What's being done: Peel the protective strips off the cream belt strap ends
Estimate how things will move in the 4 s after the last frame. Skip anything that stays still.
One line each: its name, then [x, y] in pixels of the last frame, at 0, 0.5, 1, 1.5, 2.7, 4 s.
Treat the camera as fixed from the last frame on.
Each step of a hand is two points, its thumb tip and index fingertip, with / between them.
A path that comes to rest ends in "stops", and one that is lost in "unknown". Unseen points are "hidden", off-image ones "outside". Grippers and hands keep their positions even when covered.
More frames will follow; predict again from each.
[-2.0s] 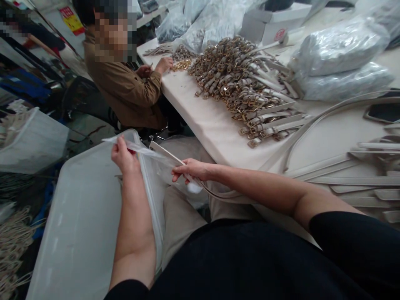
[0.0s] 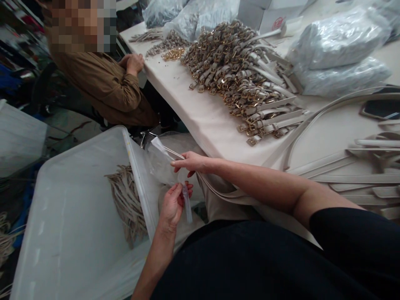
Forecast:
bunch of long cream belt straps: [199, 172] [199, 173] [199, 176] [199, 173] [189, 177] [189, 190]
translucent plastic protective strip: [180, 172] [177, 176] [182, 191] [183, 186] [45, 253] [151, 214]
left hand: [184, 183]/[186, 184] [182, 182]/[184, 182] [184, 183]/[184, 182] [198, 198]/[196, 192] [82, 217]/[88, 213] [164, 205]/[166, 206]
right hand: [169, 165]/[173, 169] [177, 177]/[174, 175] [176, 180]/[177, 179] [174, 175]/[174, 174] [163, 163]/[165, 183] [168, 199]/[171, 197]

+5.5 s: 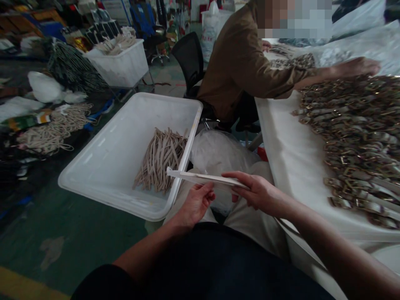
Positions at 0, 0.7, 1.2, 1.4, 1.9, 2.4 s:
bunch of long cream belt straps: [253, 190] [253, 191] [245, 189] [259, 194] [262, 191] [271, 196]
translucent plastic protective strip: [194, 178] [193, 178] [198, 178] [201, 177] [211, 184] [205, 186]
left hand: [214, 183]/[210, 185] [216, 184]/[213, 183] [221, 184]/[217, 183] [215, 182]/[209, 182] [219, 188]/[215, 188] [200, 171]/[203, 174]
right hand: [226, 188]/[217, 177] [227, 187]/[218, 177] [226, 187]/[217, 176] [233, 187]/[222, 177] [238, 186]/[229, 179] [249, 199]/[244, 198]

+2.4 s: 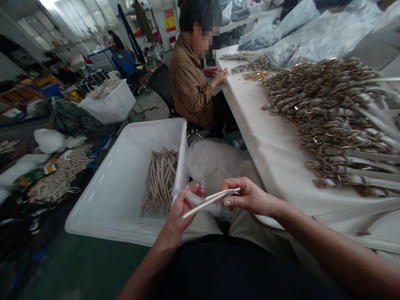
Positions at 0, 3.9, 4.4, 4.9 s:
bunch of long cream belt straps: [244, 194] [262, 172] stops
left hand: [187, 185]/[191, 187] [230, 197]/[228, 194] [220, 187]/[217, 182] [221, 187]/[220, 188]
right hand: [222, 203]/[224, 202] [258, 140]/[245, 149] stops

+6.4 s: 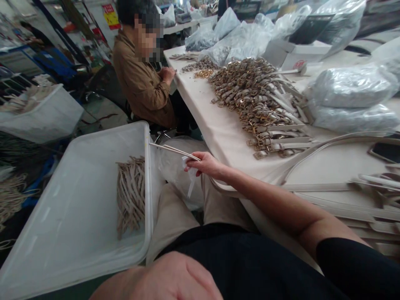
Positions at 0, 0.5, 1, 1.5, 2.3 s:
translucent plastic protective strip: [191, 177] [189, 173] [199, 186] [195, 186] [200, 189]
left hand: [148, 188]/[145, 223] [194, 179]/[195, 181] [202, 194]/[203, 193] [195, 181]/[198, 185] [205, 193]/[206, 196]
right hand: [186, 164]/[184, 163] [186, 171]/[177, 167] stops

